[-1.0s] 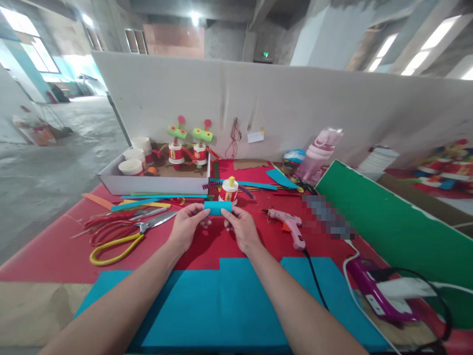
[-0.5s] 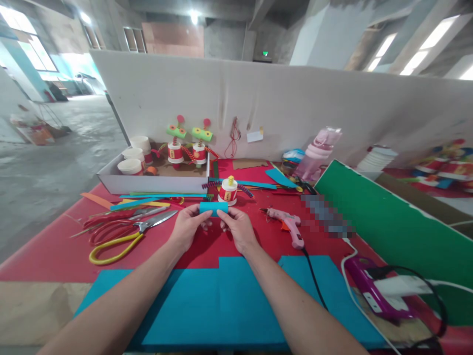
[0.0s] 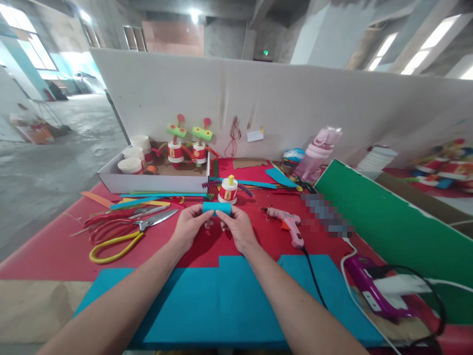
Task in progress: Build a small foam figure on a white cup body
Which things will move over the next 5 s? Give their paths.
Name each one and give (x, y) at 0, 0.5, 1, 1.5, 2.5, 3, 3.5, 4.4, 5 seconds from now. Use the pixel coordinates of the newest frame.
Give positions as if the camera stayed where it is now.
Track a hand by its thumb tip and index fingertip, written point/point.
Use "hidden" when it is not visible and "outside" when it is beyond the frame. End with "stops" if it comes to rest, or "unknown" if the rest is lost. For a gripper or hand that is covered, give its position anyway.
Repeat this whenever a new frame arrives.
right hand: (217, 211)/(219, 214) (219, 208)/(222, 214) (219, 209)/(221, 214) (219, 209)/(221, 214) (220, 210)/(220, 210) (225, 205)/(221, 212) (215, 213)/(219, 214) (216, 213)/(217, 214) (228, 202)/(221, 208)

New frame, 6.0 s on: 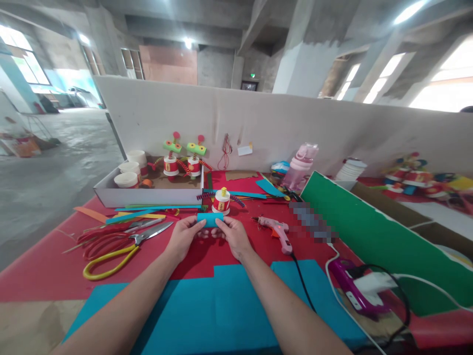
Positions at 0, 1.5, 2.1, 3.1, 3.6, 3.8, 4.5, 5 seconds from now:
blue foam tube: (211, 220) (199, 247) (211, 217) (214, 220) (213, 232) (206, 226) (207, 228) (209, 231)
pink hot glue gun: (279, 229) (279, 229) (279, 229) (279, 229) (279, 229) (279, 229) (277, 236) (260, 227)
left hand: (208, 221)/(207, 224) (206, 223)/(206, 220) (194, 208)/(196, 217) (195, 211)/(196, 219) (199, 231)/(209, 225) (196, 225)/(204, 219) (198, 227)/(201, 222) (198, 227)/(203, 227)
right hand: (215, 219)/(212, 223) (205, 237)/(206, 234) (220, 217)/(218, 217) (221, 215)/(222, 222) (221, 216)/(223, 227) (264, 220)/(264, 227) (284, 246)/(283, 242) (261, 234)/(261, 236)

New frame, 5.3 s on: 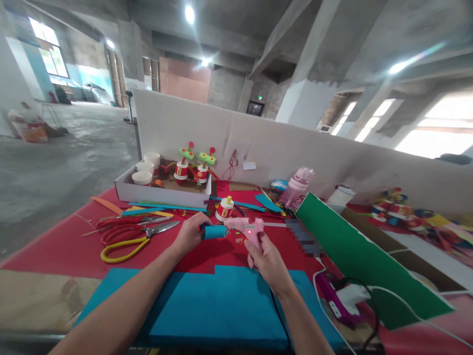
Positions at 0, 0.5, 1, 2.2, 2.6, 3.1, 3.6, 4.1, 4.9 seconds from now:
blue foam tube: (215, 232) (215, 233) (215, 233) (216, 234) (216, 233) (216, 231) (214, 228) (212, 228) (219, 223)
pink hot glue gun: (250, 231) (244, 231) (243, 231) (246, 231) (251, 231) (269, 235) stops
left hand: (206, 228)/(211, 228) (207, 228)/(212, 228) (206, 229)/(212, 228) (207, 229)/(213, 229) (206, 230)/(212, 228) (206, 229)/(211, 226) (203, 226)/(210, 223) (200, 225)/(212, 224) (213, 220)/(210, 224)
right hand: (245, 239)/(244, 235) (241, 240)/(241, 228) (241, 240)/(241, 229) (244, 241)/(244, 228) (248, 239)/(246, 241) (268, 238)/(269, 249) (246, 216)/(244, 224) (222, 225)/(219, 231) (221, 226)/(217, 226)

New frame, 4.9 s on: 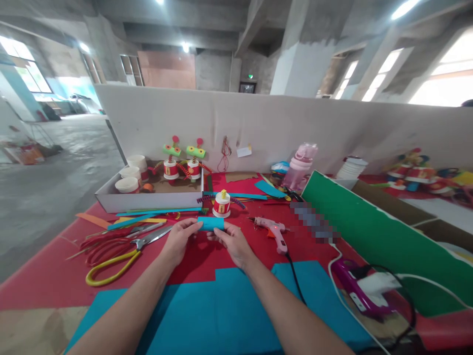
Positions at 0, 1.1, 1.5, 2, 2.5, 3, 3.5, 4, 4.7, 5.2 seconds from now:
blue foam tube: (211, 224) (215, 229) (215, 230) (209, 226) (210, 243) (209, 247) (210, 248) (211, 245) (213, 225) (214, 227)
left hand: (203, 222)/(202, 226) (211, 232)/(208, 234) (211, 233)/(208, 234) (205, 227)/(204, 228) (207, 238)/(204, 243) (208, 235)/(202, 245) (209, 236)/(203, 245) (208, 233)/(203, 243) (208, 224)/(206, 232) (207, 224)/(202, 235)
right hand: (212, 228)/(210, 228) (212, 228)/(213, 230) (213, 228)/(214, 230) (226, 217)/(226, 227) (210, 234)/(212, 230) (207, 239)/(211, 234) (207, 239)/(210, 235) (211, 232)/(210, 231) (219, 220)/(217, 226) (215, 225)/(214, 228)

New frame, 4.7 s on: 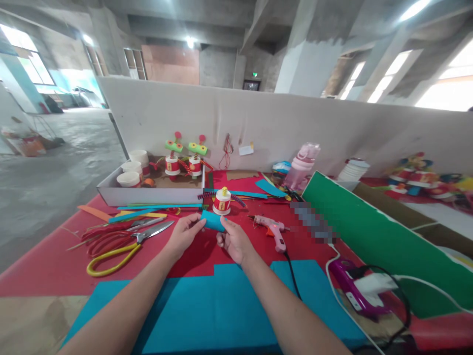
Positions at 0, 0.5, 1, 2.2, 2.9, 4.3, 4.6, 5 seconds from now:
right hand: (220, 216)/(217, 222) (215, 221)/(214, 224) (214, 222)/(213, 225) (222, 214)/(218, 220) (216, 223)/(218, 224) (215, 221)/(217, 226) (215, 226)/(218, 228) (214, 222)/(218, 227)

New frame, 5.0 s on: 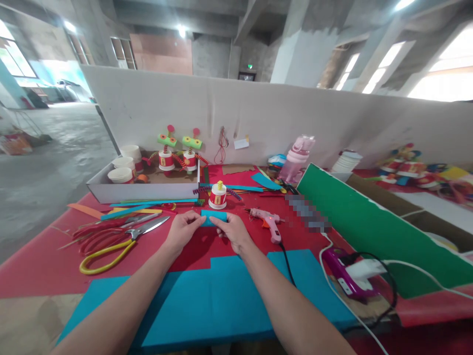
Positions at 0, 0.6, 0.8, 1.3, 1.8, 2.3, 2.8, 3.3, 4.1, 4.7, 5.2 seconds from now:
blue foam tube: (214, 218) (213, 218) (212, 217) (213, 218) (214, 218) (202, 208) (207, 213) (194, 203) (211, 219) (208, 210) (211, 210)
left hand: (208, 217)/(203, 226) (207, 217)/(203, 225) (206, 215)/(202, 224) (206, 216)/(203, 225) (206, 216)/(202, 224) (194, 207)/(188, 218) (200, 211)/(195, 221) (185, 203)/(182, 209) (201, 215)/(200, 213) (200, 213)/(200, 210) (176, 208)/(178, 213)
right hand: (210, 216)/(214, 221) (209, 218)/(215, 224) (210, 219)/(213, 222) (210, 223)/(214, 224) (209, 221)/(214, 224) (222, 208)/(225, 214) (218, 211)/(219, 215) (217, 213)/(215, 212) (207, 227)/(202, 219) (214, 210)/(211, 212) (220, 207)/(220, 212)

